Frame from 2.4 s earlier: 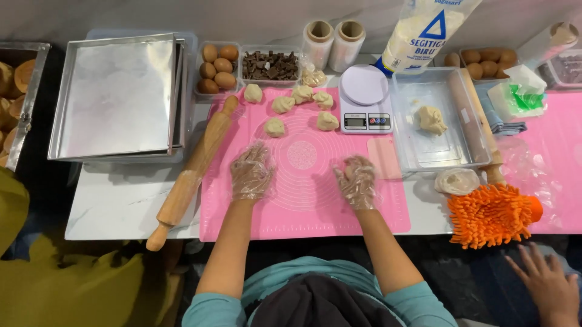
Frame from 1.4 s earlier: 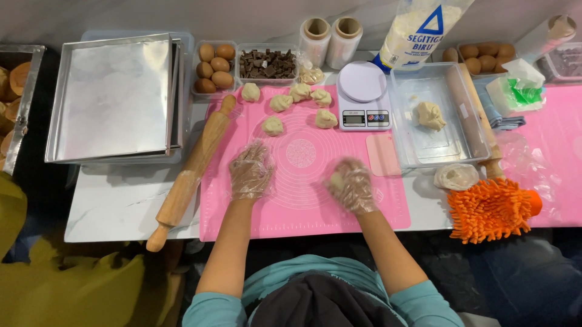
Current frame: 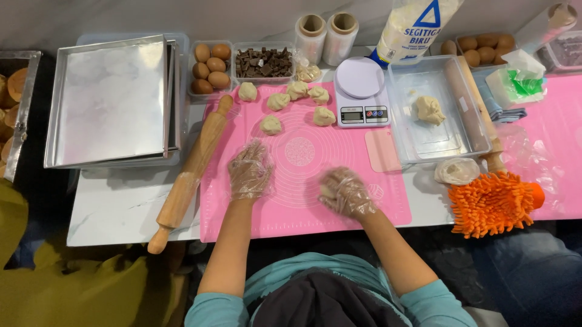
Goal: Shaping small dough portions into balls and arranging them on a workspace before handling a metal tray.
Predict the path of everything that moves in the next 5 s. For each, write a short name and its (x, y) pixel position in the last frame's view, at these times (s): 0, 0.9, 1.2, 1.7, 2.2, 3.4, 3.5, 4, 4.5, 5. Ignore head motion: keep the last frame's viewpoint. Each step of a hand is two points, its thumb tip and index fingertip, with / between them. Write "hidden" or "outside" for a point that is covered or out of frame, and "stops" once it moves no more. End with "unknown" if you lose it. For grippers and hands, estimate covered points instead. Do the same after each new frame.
pale dough ball: (330, 190) (352, 169) (339, 184) (346, 169) hidden (328, 188) (343, 168) (334, 178) (325, 187) (343, 169)
right hand: (322, 197)/(322, 184) (330, 172)/(341, 160) (326, 171)/(335, 154) (324, 188)/(326, 168) (320, 187)/(310, 168) (311, 205)/(309, 186) (311, 206)/(312, 185) (316, 178)/(315, 164) (317, 193)/(319, 182) (322, 175)/(330, 161)

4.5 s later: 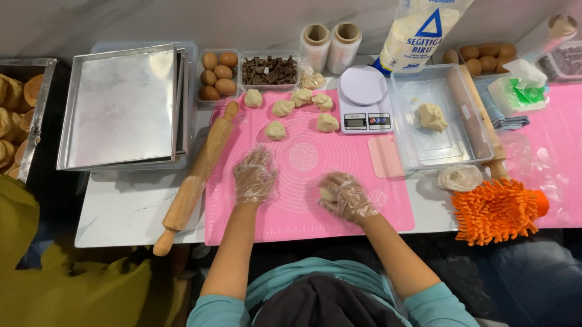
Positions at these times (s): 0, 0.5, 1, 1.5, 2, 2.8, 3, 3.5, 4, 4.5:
pale dough ball: (329, 192) (348, 174) (343, 178) (339, 182) (341, 175) (349, 176) (352, 177) (341, 183) (331, 189) (350, 171)
right hand: (321, 198)/(323, 187) (326, 179)/(335, 167) (320, 183)/(322, 167) (325, 188)/(328, 173) (328, 177)/(338, 154) (326, 172)/(341, 157) (327, 172)/(339, 157) (326, 182)/(331, 168) (323, 197)/(322, 182) (327, 182)/(341, 171)

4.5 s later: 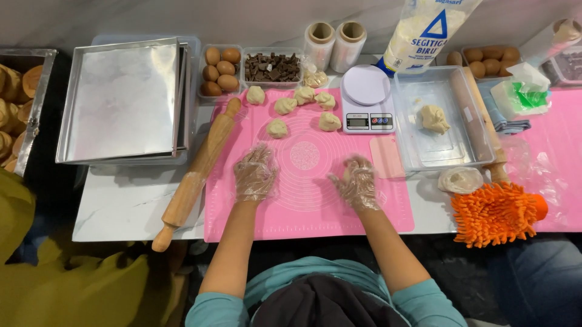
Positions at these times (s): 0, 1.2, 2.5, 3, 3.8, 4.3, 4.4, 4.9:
pale dough ball: (351, 174) hidden (346, 184) (347, 170) (343, 180) (340, 187) (353, 174) (349, 179)
right hand: (328, 183)/(342, 173) (335, 174)/(349, 160) (327, 186)/(336, 171) (330, 179)/(341, 169) (341, 167)/(338, 160) (324, 198)/(332, 177) (332, 181)/(344, 166) (317, 196)/(317, 171)

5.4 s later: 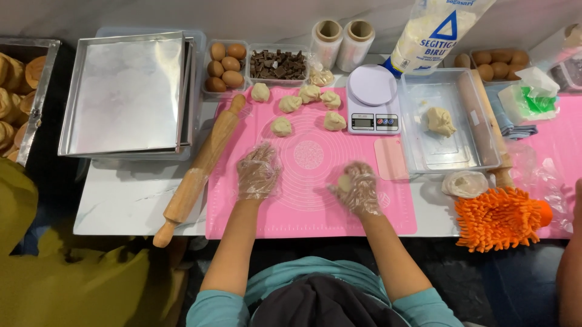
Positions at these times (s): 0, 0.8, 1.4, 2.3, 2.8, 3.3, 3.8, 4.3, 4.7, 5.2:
pale dough ball: (347, 183) (355, 175) (346, 187) (347, 172) (333, 187) (357, 174) (349, 181) (341, 187) (347, 181) (353, 168)
right hand: (328, 194)/(342, 180) (329, 173)/(343, 160) (329, 189)/(338, 170) (331, 188)/(334, 175) (334, 185)/(344, 174) (329, 187)/(341, 167) (321, 191)/(325, 175) (328, 195)/(335, 184) (328, 190)/(334, 172) (331, 187)/(331, 172)

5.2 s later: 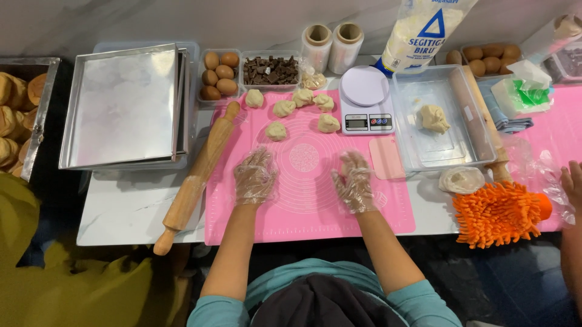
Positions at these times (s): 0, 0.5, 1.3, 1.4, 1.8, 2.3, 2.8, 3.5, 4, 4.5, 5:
pale dough ball: (348, 170) (342, 177) (332, 191) (350, 181) (352, 177) (347, 181) (341, 185) (331, 193) (352, 176) (348, 181) (343, 187)
right hand: (327, 190)/(327, 175) (325, 188)/(334, 173) (331, 189)/(331, 172) (332, 188)/(335, 173) (329, 180)/(335, 164) (323, 199)/(329, 182) (330, 179)/(338, 169) (323, 205)/(320, 187) (331, 175)/(346, 166) (329, 183)/(331, 168) (325, 185)/(327, 168)

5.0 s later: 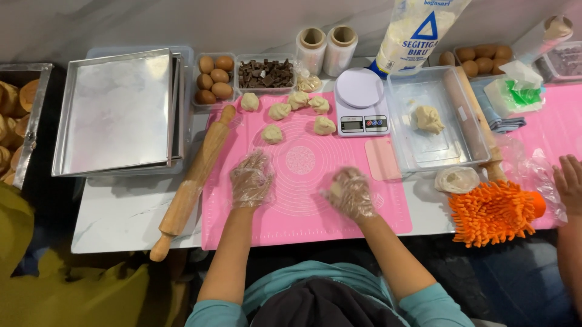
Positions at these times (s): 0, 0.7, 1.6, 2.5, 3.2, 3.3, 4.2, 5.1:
pale dough ball: (338, 189) (334, 191) (323, 174) (323, 174) (314, 175) stops
left hand: (271, 172)/(266, 154) (270, 171)/(266, 156) (305, 199)/(311, 168) (299, 196)/(305, 165) (295, 195)/(292, 158) (298, 196)/(296, 156) (311, 195)/(309, 166) (307, 192)/(309, 165)
right hand: (321, 187)/(322, 170) (321, 196)/(327, 179) (320, 198)/(343, 168) (311, 196)/(334, 162) (309, 200)/(318, 163) (307, 199)/(314, 165) (319, 220)/(312, 188) (322, 219)/(312, 188)

